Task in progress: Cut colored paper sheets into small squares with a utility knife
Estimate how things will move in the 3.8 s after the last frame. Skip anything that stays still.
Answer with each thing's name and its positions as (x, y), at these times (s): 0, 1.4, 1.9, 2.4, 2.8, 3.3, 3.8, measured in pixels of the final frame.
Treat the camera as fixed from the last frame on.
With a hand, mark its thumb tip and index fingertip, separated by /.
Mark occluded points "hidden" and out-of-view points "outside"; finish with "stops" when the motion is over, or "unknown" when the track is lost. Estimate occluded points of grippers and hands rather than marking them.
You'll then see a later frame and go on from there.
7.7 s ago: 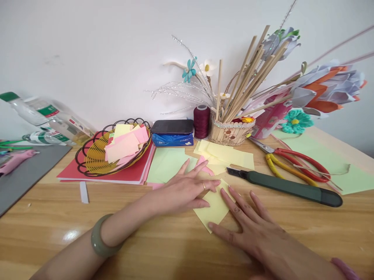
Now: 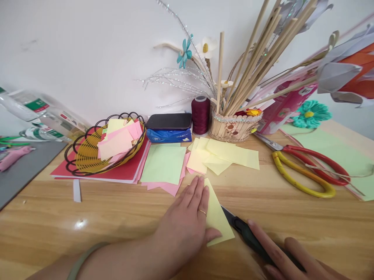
dark green utility knife: hidden hidden (277, 194) (273, 194) (269, 194) (268, 196) (271, 200)
folded yellow paper: (214, 218) (208, 217) (210, 197) stops
left hand: (221, 232)/(206, 186) (209, 210)/(222, 211) (208, 207)/(221, 192) (210, 207)/(219, 183) (212, 208)/(225, 186) (208, 205)/(229, 196) (210, 214)/(222, 195)

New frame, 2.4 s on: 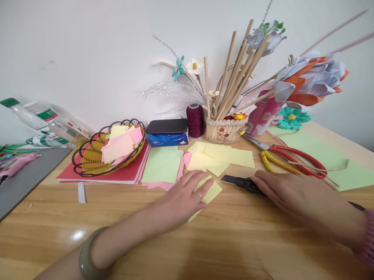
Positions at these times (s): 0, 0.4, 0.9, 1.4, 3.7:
dark green utility knife: (259, 188) (256, 188) (255, 190) (258, 193) (282, 218)
left hand: (205, 203)/(212, 181) (206, 203)/(217, 182) (203, 201)/(221, 192) (205, 209)/(216, 191) (199, 217)/(212, 197)

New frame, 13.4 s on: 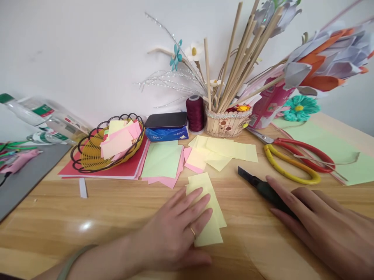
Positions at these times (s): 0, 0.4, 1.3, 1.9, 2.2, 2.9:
dark green utility knife: hidden hidden (260, 194) (237, 175) (245, 202) (258, 167)
folded yellow paper: (207, 210) (203, 212) (212, 151) stops
light green paper sheet: (162, 160) (162, 160) (162, 160) (157, 156) (159, 160) (195, 194)
left hand: (212, 266)/(212, 213) (196, 190)/(197, 176) (177, 146)/(178, 143) (174, 168)/(171, 167) (163, 159)/(167, 166) (189, 216)/(202, 213)

